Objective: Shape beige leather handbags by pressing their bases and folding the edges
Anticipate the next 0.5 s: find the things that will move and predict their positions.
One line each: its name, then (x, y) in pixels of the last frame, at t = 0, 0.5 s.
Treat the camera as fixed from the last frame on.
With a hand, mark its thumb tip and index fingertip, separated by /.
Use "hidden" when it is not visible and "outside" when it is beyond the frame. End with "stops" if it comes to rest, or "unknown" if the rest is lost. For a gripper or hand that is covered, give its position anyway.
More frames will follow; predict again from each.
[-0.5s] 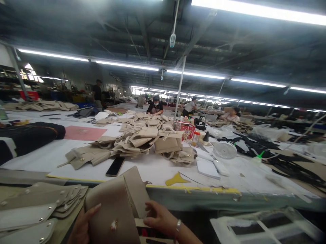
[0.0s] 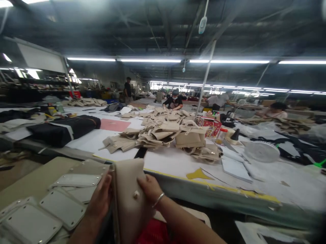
beige handbag with studded base: (130, 198) (155, 217)
left hand: (116, 176)/(118, 169) (159, 198)/(154, 191)
right hand: (137, 179)/(137, 180) (166, 190)/(167, 187)

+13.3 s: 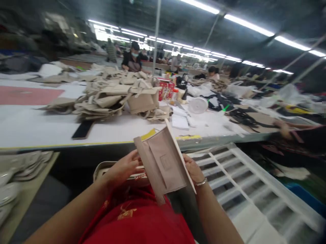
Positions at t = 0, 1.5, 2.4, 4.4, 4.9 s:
beige open-bottomed handbag shell: (115, 175) (116, 183) (123, 184) (131, 172) (130, 178)
beige handbag lining insert with white base: (164, 163) (118, 169) (124, 172) (129, 164) (127, 172)
left hand: (140, 160)/(142, 152) (92, 163)/(92, 158) (127, 191)/(126, 178) (119, 174)/(121, 162) (100, 171)/(98, 181)
right hand: (180, 160)/(176, 157) (137, 173)/(130, 156) (137, 163)/(136, 152) unknown

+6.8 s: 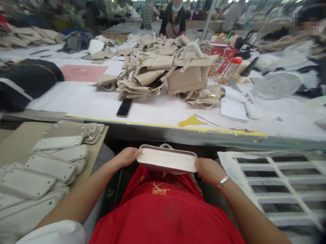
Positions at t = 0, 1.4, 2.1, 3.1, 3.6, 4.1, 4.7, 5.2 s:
left hand: (144, 151)/(137, 160) (140, 148)/(136, 159) (141, 151)/(134, 158) (182, 176)/(188, 167) (182, 178)/(186, 166) (158, 146)/(158, 142) (145, 153)/(139, 156) (157, 147)/(153, 143)
right hand: (198, 166)/(199, 171) (199, 166)/(199, 169) (202, 167)/(198, 169) (196, 160)/(198, 168) (195, 160)/(198, 165) (191, 161)/(198, 170) (189, 160)/(196, 166) (193, 157)/(196, 154)

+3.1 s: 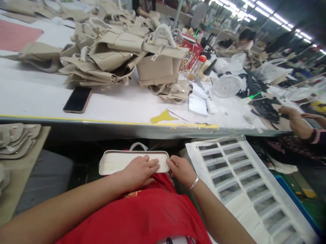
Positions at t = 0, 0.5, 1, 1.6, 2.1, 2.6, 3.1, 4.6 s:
beige open-bottomed handbag shell: (134, 166) (134, 165) (141, 170) (138, 167) (136, 166) (143, 171) (142, 169) (138, 171)
beige handbag lining insert with white base: (133, 162) (133, 161) (141, 165) (137, 162) (136, 161) (143, 165) (143, 166) (138, 164)
left hand: (154, 179)/(160, 167) (154, 181)/(158, 167) (124, 153)/(125, 147) (108, 161)/(101, 164) (124, 152)/(120, 146) (148, 155)/(152, 157) (147, 158)/(150, 158) (104, 160)/(113, 156)
right hand: (167, 159)/(170, 167) (166, 160)/(169, 164) (162, 162)/(170, 168) (160, 159)/(168, 165) (165, 157)/(168, 151) (161, 156)/(159, 155) (158, 154)/(161, 155) (120, 157)/(126, 151)

